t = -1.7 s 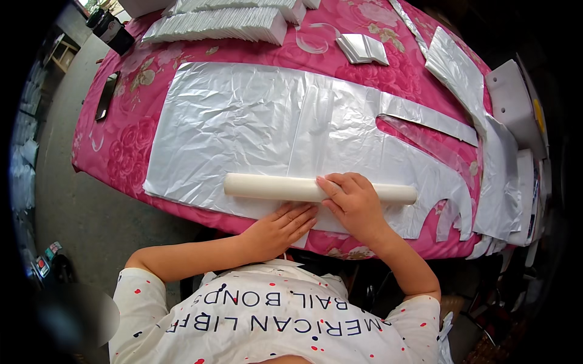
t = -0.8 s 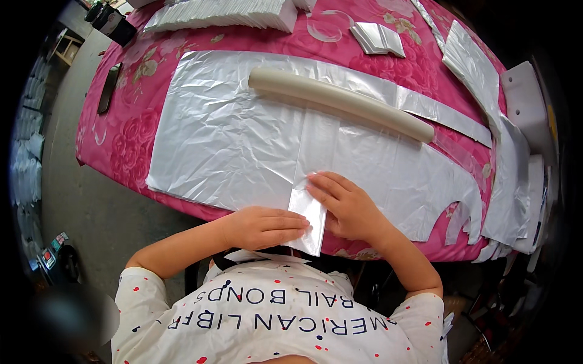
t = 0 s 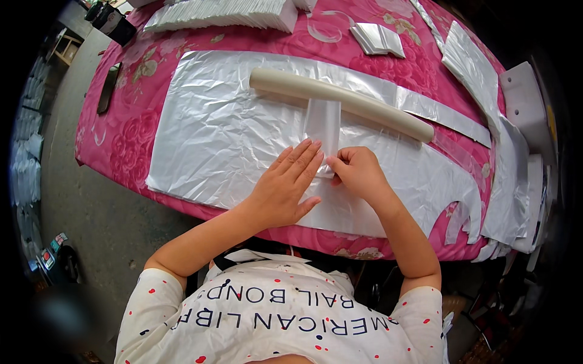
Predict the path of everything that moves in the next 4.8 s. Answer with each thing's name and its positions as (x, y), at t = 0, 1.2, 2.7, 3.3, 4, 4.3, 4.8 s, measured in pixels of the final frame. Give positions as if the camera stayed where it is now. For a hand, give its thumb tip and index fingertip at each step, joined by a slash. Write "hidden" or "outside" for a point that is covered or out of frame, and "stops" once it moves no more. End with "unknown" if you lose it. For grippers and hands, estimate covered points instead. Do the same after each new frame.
white plastic tube: (343, 99) (343, 99) (343, 99) (343, 99) (343, 99) (355, 116) (367, 179)
thin translucent plastic sheet: (322, 144) (317, 180) (317, 145) (367, 89) (404, 48) (408, 52) (408, 52)
left hand: (319, 198)/(322, 152) (291, 197)/(312, 177) (300, 196)/(298, 160) (236, 245)/(239, 238) (249, 228)/(251, 209) (286, 213)/(298, 190) (353, 219)/(368, 174)
right hand: (330, 158)/(334, 171) (331, 189)/(323, 179) (302, 157)/(306, 124) (233, 239)/(228, 225) (386, 60)/(393, 54) (377, 158)/(388, 142) (429, 191)/(444, 174)

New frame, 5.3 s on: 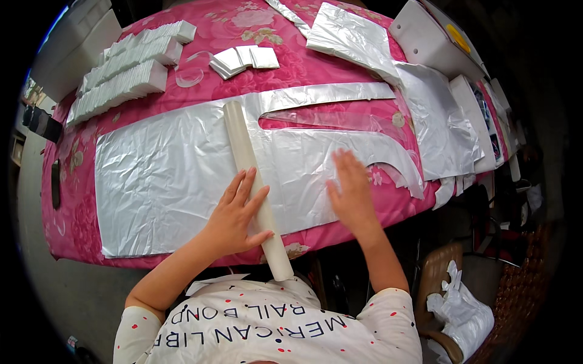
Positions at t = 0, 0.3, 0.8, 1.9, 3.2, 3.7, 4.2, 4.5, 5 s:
thin translucent plastic sheet: (273, 167) (273, 167) (275, 170) (225, 179) (210, 181) (184, 196) (206, 185) (229, 178) (228, 170)
left hand: (268, 233)/(266, 189) (268, 232)/(268, 189) (272, 233)/(271, 191) (141, 204)/(142, 203) (133, 203)/(122, 188) (155, 220)/(145, 210) (152, 192)/(143, 194) (147, 192)/(137, 171) (254, 207)/(252, 176)
right hand: (328, 184)/(336, 154) (343, 165)/(352, 145) (393, 167)/(398, 167) (265, 263)/(289, 252) (276, 260)/(295, 241) (193, 253)/(205, 222) (276, 171)/(278, 173) (421, 162)/(422, 162) (271, 267)/(287, 256)

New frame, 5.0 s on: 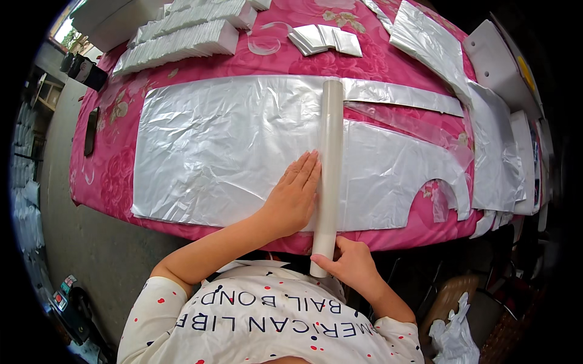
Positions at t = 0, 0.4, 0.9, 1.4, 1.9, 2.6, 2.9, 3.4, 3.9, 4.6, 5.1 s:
white plastic tube: (329, 177) (328, 177) (326, 175) (326, 175) (326, 175) (319, 173) (244, 170) (176, 175) (156, 165) (232, 142) (246, 208)
thin translucent plastic sheet: (291, 150) (295, 150) (299, 145) (297, 144) (275, 139) (282, 160) (242, 159) (179, 158) (159, 149) (235, 119) (264, 177)
left hand: (311, 195)/(316, 162) (314, 197)/(314, 163) (316, 195)/(315, 162) (313, 196)/(312, 164) (308, 170)/(307, 141) (280, 85)/(292, 93) (154, 126)/(174, 115) (137, 231)/(146, 217) (176, 246)/(156, 217) (208, 210)/(228, 192) (216, 256)/(233, 255)
right hand: (314, 259)/(330, 250) (326, 220)/(342, 222) (367, 81)/(358, 81) (415, 28)/(401, 13) (191, 174)/(188, 139) (325, 190)/(320, 152) (193, 247)/(175, 210) (172, 182)/(158, 162) (142, 161)/(159, 124) (197, 145)/(217, 121) (314, 106)/(317, 100)

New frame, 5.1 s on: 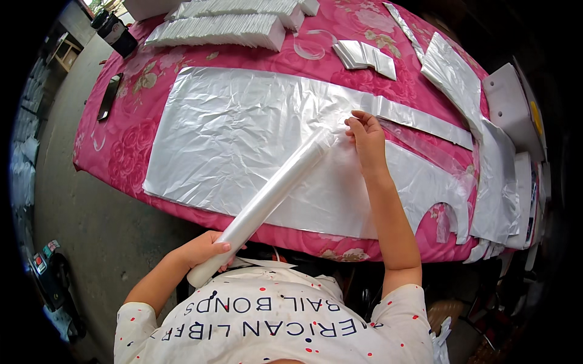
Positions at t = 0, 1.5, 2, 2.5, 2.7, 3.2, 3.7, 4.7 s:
white plastic tube: (266, 203) (299, 195) (314, 167) (339, 159) (402, 141) (310, 157) (321, 107) (321, 107)
thin translucent plastic sheet: (291, 176) (313, 161) (322, 145) (311, 165) (312, 163) (309, 179) (308, 180) (314, 160)
left hand: (232, 247)/(244, 249) (267, 198)/(282, 175) (291, 251)/(310, 208) (298, 259)/(314, 218) (282, 253)/(312, 218) (290, 246)/(317, 232) (282, 250)/(301, 244) (311, 216)/(308, 167)
right hand: (350, 117)/(352, 113) (351, 106)/(351, 111) (349, 92)/(348, 90) (355, 177)/(353, 149) (403, 158)/(411, 133) (328, 170)/(316, 146) (328, 206)/(307, 187) (320, 173)/(323, 184)

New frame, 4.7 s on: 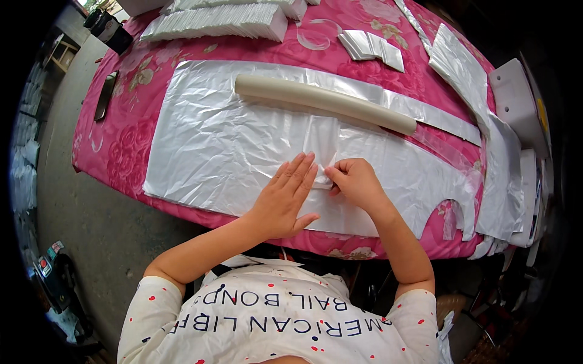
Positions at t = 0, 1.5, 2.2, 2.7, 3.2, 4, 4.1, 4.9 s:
white plastic tube: (328, 101) (328, 101) (328, 101) (328, 101) (328, 101) (328, 101) (328, 101) (341, 135)
thin translucent plastic sheet: (321, 157) (315, 179) (312, 156) (318, 158) (309, 156) (338, 91) (358, 74) (395, 59)
left hand: (318, 215)/(314, 165) (300, 206)/(311, 173) (299, 174)/(292, 131) (328, 192)/(314, 137) (274, 220)/(285, 214) (249, 230)/(248, 211) (252, 230)/(251, 212) (306, 210)/(316, 178)
right hand: (327, 170)/(330, 181) (330, 190)/(324, 179) (324, 159)/(331, 171) (325, 167)/(331, 172) (300, 157)/(301, 129) (346, 106)/(346, 102) (367, 84)/(366, 83) (371, 188)/(374, 162)

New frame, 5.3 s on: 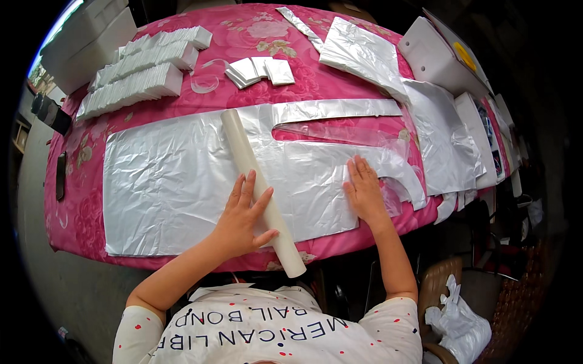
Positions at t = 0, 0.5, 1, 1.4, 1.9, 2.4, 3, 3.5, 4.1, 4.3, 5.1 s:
white plastic tube: (261, 192) (268, 195) (271, 196) (270, 194) (270, 196) (268, 197) (268, 195) (268, 195) (268, 195) (263, 195) (136, 212)
thin translucent plastic sheet: (273, 177) (279, 178) (280, 176) (246, 187) (233, 184) (238, 172) (246, 170) (233, 167) (236, 187) (237, 189) (133, 195)
left hand: (274, 232)/(271, 190) (279, 237)/(282, 196) (285, 230)/(284, 190) (192, 208)/(195, 209) (177, 194)/(180, 175) (254, 210)/(253, 178) (256, 213)/(254, 180) (263, 209)/(258, 178) (229, 123)/(242, 124) (219, 117)/(240, 127) (86, 265)/(94, 249)
right hand: (346, 184)/(351, 162) (403, 171)/(409, 169) (369, 183)/(376, 182) (267, 268)/(269, 245) (273, 272)/(292, 263) (274, 237)/(290, 239) (359, 91)/(353, 83) (146, 171)/(147, 162) (274, 196)/(271, 169) (275, 211)/(266, 178) (151, 240)/(131, 218)

